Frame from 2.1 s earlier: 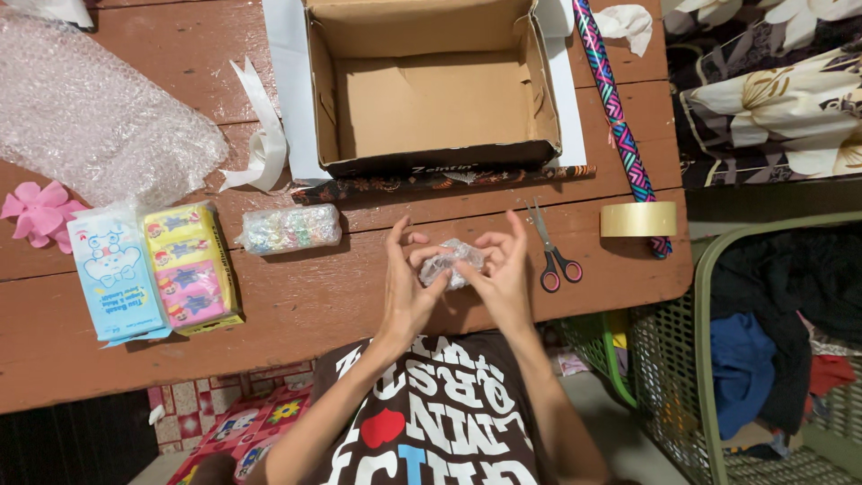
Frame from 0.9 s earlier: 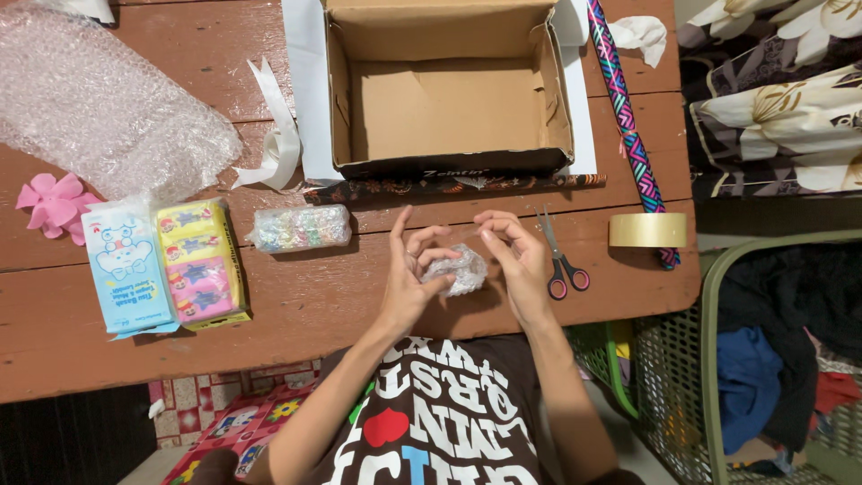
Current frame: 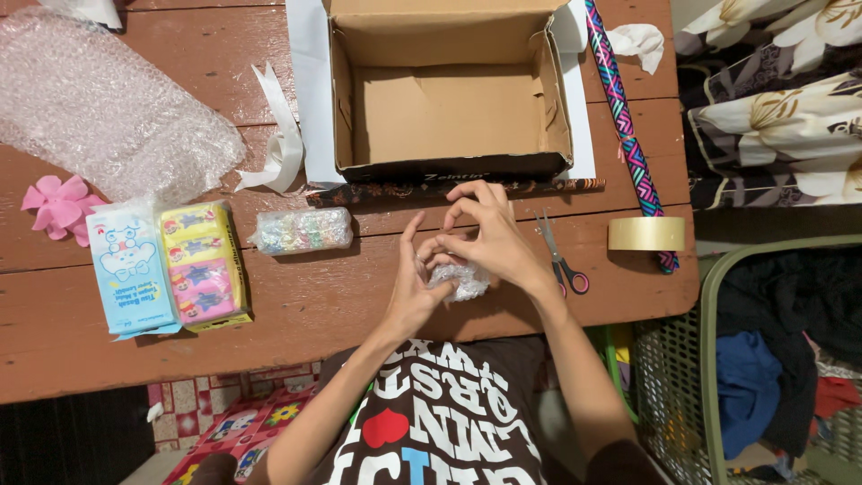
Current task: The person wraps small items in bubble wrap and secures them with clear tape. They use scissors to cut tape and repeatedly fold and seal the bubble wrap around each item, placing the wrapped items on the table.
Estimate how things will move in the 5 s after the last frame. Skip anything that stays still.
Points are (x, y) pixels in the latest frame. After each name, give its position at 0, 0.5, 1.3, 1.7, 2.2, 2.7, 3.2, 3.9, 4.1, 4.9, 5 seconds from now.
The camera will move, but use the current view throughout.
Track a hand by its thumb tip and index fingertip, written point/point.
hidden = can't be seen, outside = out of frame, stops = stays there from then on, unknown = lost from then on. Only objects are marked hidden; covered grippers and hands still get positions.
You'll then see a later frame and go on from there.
left hand: (456, 283)/(422, 212) (454, 285)/(423, 212) (455, 285)/(439, 219) (457, 286)/(437, 218) (460, 285)/(422, 213) stops
right hand: (443, 242)/(454, 232) (450, 242)/(455, 223) (446, 221)/(434, 204) (445, 229)/(444, 217) (463, 235)/(470, 229) (478, 291)/(479, 283) (476, 275)/(478, 267) (475, 272)/(475, 261) (473, 270)/(473, 260) (473, 268)/(468, 249) (473, 269)/(469, 248)

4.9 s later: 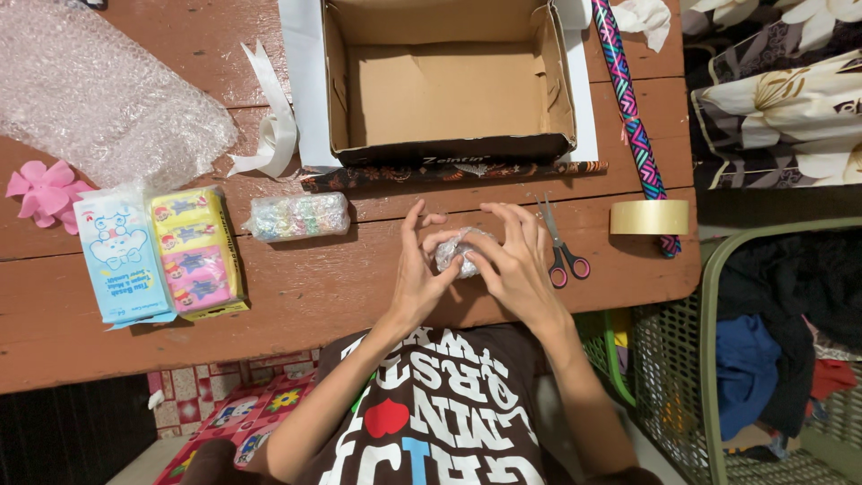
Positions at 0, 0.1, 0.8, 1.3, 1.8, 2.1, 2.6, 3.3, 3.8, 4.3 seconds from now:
right hand: (471, 256)/(466, 237) (471, 257)/(467, 236) (469, 256)/(471, 246) (471, 260)/(474, 253) (473, 259)/(474, 248) (471, 258)/(472, 246) (469, 255)/(469, 241) (469, 257)/(472, 240) (471, 262)/(462, 245) (483, 264)/(468, 248)

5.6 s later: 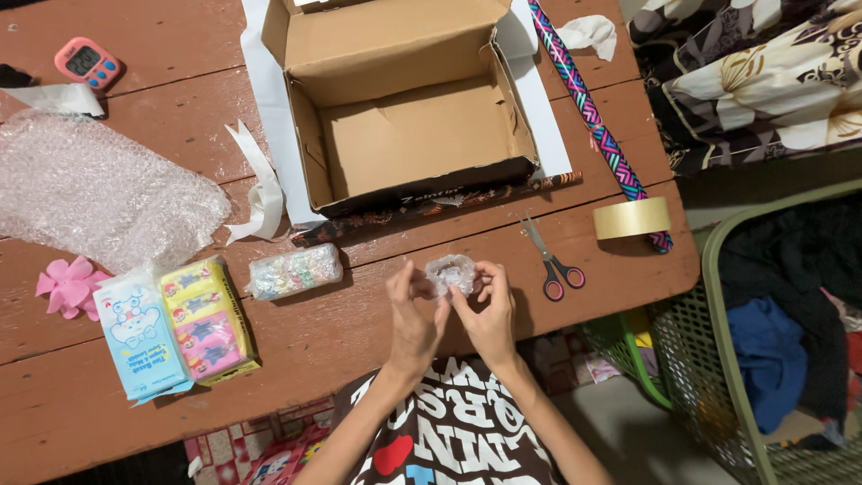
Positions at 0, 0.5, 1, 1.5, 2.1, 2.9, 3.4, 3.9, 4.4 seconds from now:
left hand: (444, 293)/(411, 264) (451, 298)/(430, 276) (449, 298)/(429, 274) (449, 303)/(442, 280) (445, 293)/(411, 266) (445, 291)/(410, 260) (445, 292)/(410, 262) (447, 293)/(404, 260) (450, 279)/(392, 235)
right hand: (452, 288)/(475, 267) (460, 290)/(482, 260) (464, 284)/(491, 250) (448, 270)/(444, 255) (458, 281)/(462, 275) (455, 280)/(462, 275) (453, 278)/(478, 265) (459, 280)/(485, 248) (462, 283)/(469, 267)

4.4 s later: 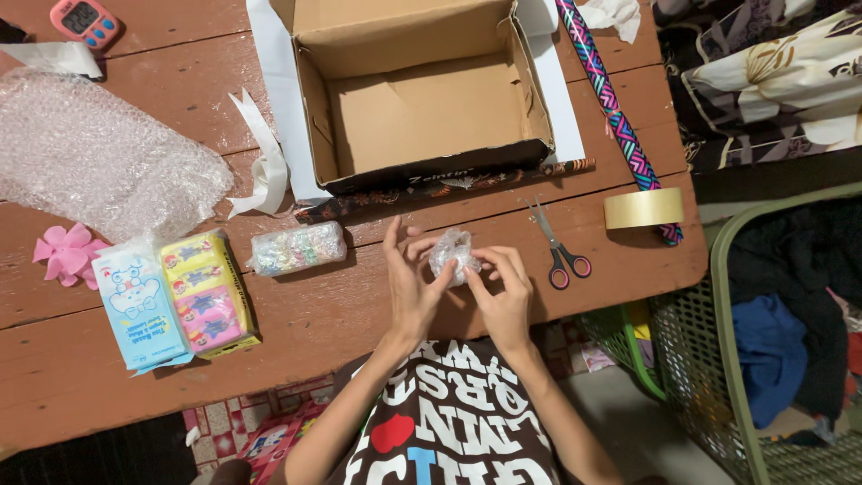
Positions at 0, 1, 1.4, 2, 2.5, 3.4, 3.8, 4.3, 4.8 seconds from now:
small bubble-wrapped bundle: (454, 256) (450, 257) (443, 257) (438, 265) (447, 266) stops
left hand: (456, 264)/(398, 217) (442, 244)/(397, 181) (446, 261)/(386, 212) (442, 262)/(386, 214) (449, 261)/(409, 219) (440, 269)/(415, 217) stops
right hand: (468, 269)/(476, 253) (465, 274)/(460, 260) (459, 276)/(458, 265) (421, 231)/(415, 211) (440, 239)/(437, 229) (449, 280)/(450, 269) (448, 279)/(451, 269) (446, 277)/(449, 268) (449, 279)/(464, 241)

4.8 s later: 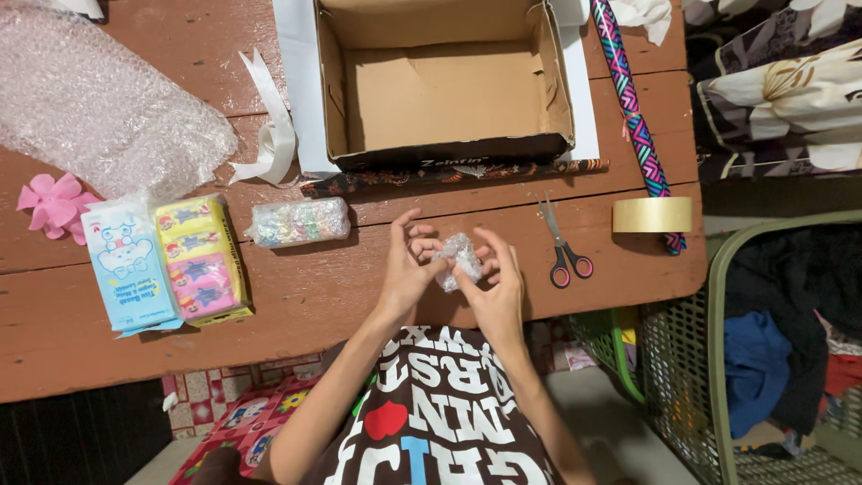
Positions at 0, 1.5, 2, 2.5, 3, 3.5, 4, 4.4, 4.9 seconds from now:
small bubble-wrapped bundle: (458, 261) (445, 245) (454, 250) (436, 233) stops
roll of clear tape: (652, 214) (661, 219) (637, 223) (613, 231) (527, 256) (507, 266) (515, 263) stops
black and red scissors: (563, 248) (563, 248) (563, 248) (563, 248) (563, 248) (563, 248) (563, 248) (553, 240) (554, 272)
left hand: (448, 264)/(419, 211) (412, 253)/(399, 230) (442, 263)/(437, 243) (502, 274)/(505, 258) (515, 264)/(498, 241) (487, 259)/(486, 253) (489, 262)/(490, 245) (495, 238)/(484, 232) (487, 239)/(485, 240)
right hand: (456, 273)/(475, 236) (640, 232)/(692, 233) (643, 219)/(677, 219) (622, 238)/(635, 226) (516, 254)/(539, 248) (488, 270)/(517, 244) (493, 275)/(525, 245) (552, 265)/(571, 238) (560, 294)/(567, 280)

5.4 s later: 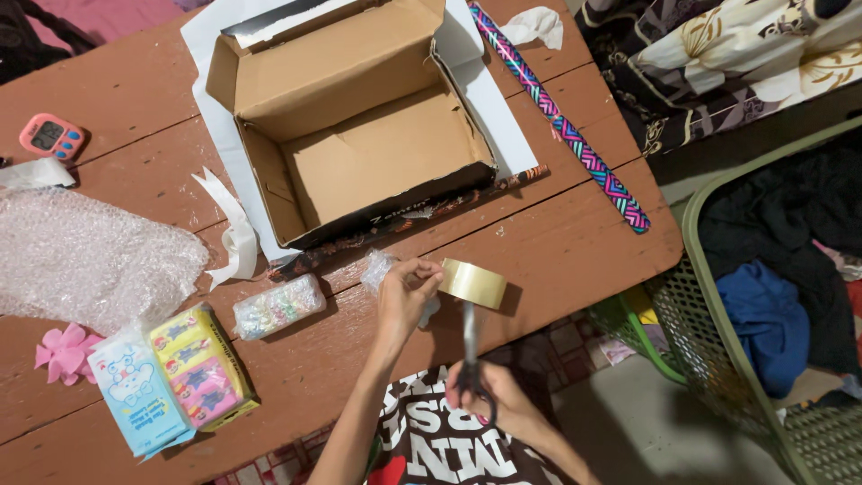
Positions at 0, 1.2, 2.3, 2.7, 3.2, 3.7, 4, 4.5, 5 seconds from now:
roll of clear tape: (473, 283) (477, 283) (499, 283) (513, 274) (531, 253) (521, 257) stops
black and red scissors: (470, 364) (447, 331) (576, 286) (578, 270) (583, 249) (523, 327) (499, 357) (493, 368) (493, 370)
small piece of clear tape: hidden hidden hidden hidden (468, 270) (441, 289) (441, 299) (448, 320) (450, 336)
left hand: (438, 274)/(439, 272) (441, 285)/(442, 277) (453, 300)/(441, 262) (484, 292)/(468, 241) (459, 289)/(461, 277) (434, 303)/(439, 289) (436, 313)/(438, 299) (432, 332)/(438, 319) (427, 353)/(439, 341)
right hand: (460, 397)/(452, 387) (424, 349)/(428, 350) (543, 303)/(567, 263) (533, 280)/(556, 259) (543, 249)/(572, 245) (490, 352)/(500, 327) (476, 389)/(488, 357) (483, 409)/(497, 376) (486, 414)/(493, 372)

